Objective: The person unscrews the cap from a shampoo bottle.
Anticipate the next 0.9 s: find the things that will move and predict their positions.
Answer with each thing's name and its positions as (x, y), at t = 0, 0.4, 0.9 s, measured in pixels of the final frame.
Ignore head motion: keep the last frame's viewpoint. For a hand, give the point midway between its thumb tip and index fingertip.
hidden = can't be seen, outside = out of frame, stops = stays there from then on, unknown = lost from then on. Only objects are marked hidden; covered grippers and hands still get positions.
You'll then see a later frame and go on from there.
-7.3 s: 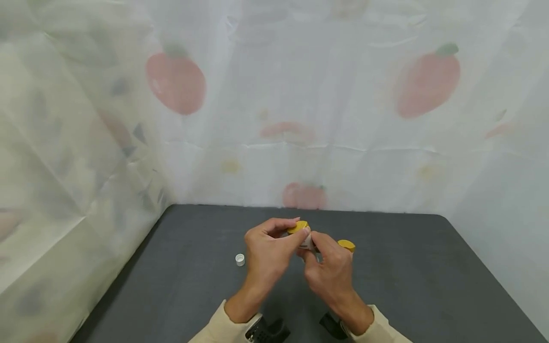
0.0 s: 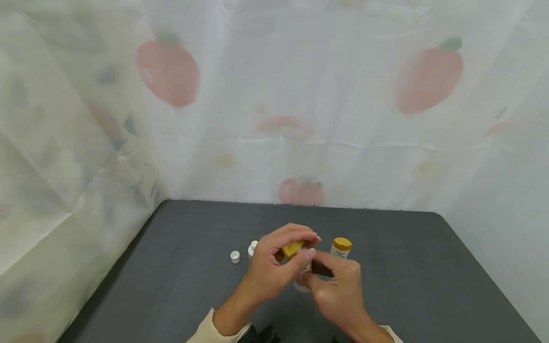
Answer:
gold oval bottle cap: (293, 249) (297, 245) (288, 234)
left hand: (308, 247) (301, 244) (290, 234)

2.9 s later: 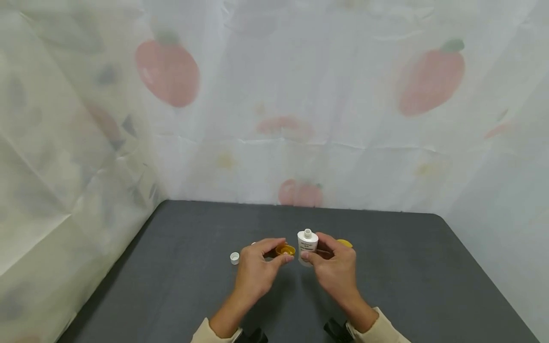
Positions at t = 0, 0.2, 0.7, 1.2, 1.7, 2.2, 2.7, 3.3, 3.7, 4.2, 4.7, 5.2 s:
gold oval bottle cap: (286, 251) (287, 254) (287, 255) (285, 256) (286, 257) (285, 260) (284, 260) (285, 262) stops
left hand: (285, 251) (286, 253) (286, 256) (284, 255) (281, 258) (279, 260) (279, 262) (277, 266) (277, 267) (276, 267) (277, 268) (283, 263)
right hand: (299, 246) (297, 246) (297, 245) (298, 247) (298, 251) (296, 253) (296, 255) (295, 257) (296, 258) (296, 258) (297, 258) (301, 255)

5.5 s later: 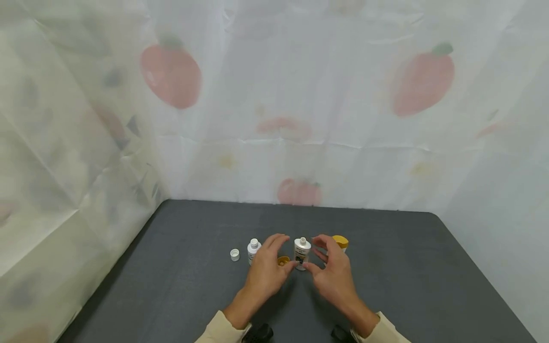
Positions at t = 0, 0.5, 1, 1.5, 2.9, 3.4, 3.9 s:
white shampoo bottle: (341, 252) (341, 252) (341, 252) (338, 256) (354, 253) (350, 258) (343, 256)
gold oval bottle cap: (340, 241) (340, 241) (340, 241) (340, 243) (350, 237) (344, 241) (335, 236)
left hand: (288, 251) (307, 250) (335, 258) (339, 243) (353, 239) (345, 240) (337, 234)
right hand: (304, 252) (325, 253) (346, 254) (337, 253) (339, 249) (333, 253) (332, 248)

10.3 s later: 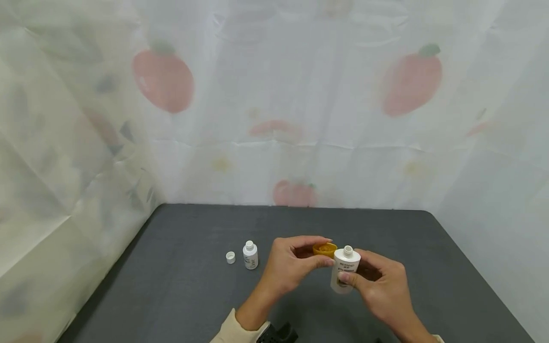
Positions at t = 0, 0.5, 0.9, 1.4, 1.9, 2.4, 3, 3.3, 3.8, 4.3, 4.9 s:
white shampoo bottle: (345, 271) (349, 267) (351, 261) (354, 259) stops
gold oval bottle cap: (324, 250) (328, 251) (327, 250) (328, 250) (328, 250) (329, 250) (330, 252) (330, 253) (332, 254) (332, 257) (332, 260)
right hand: (335, 265) (341, 263) (344, 257) (347, 254) stops

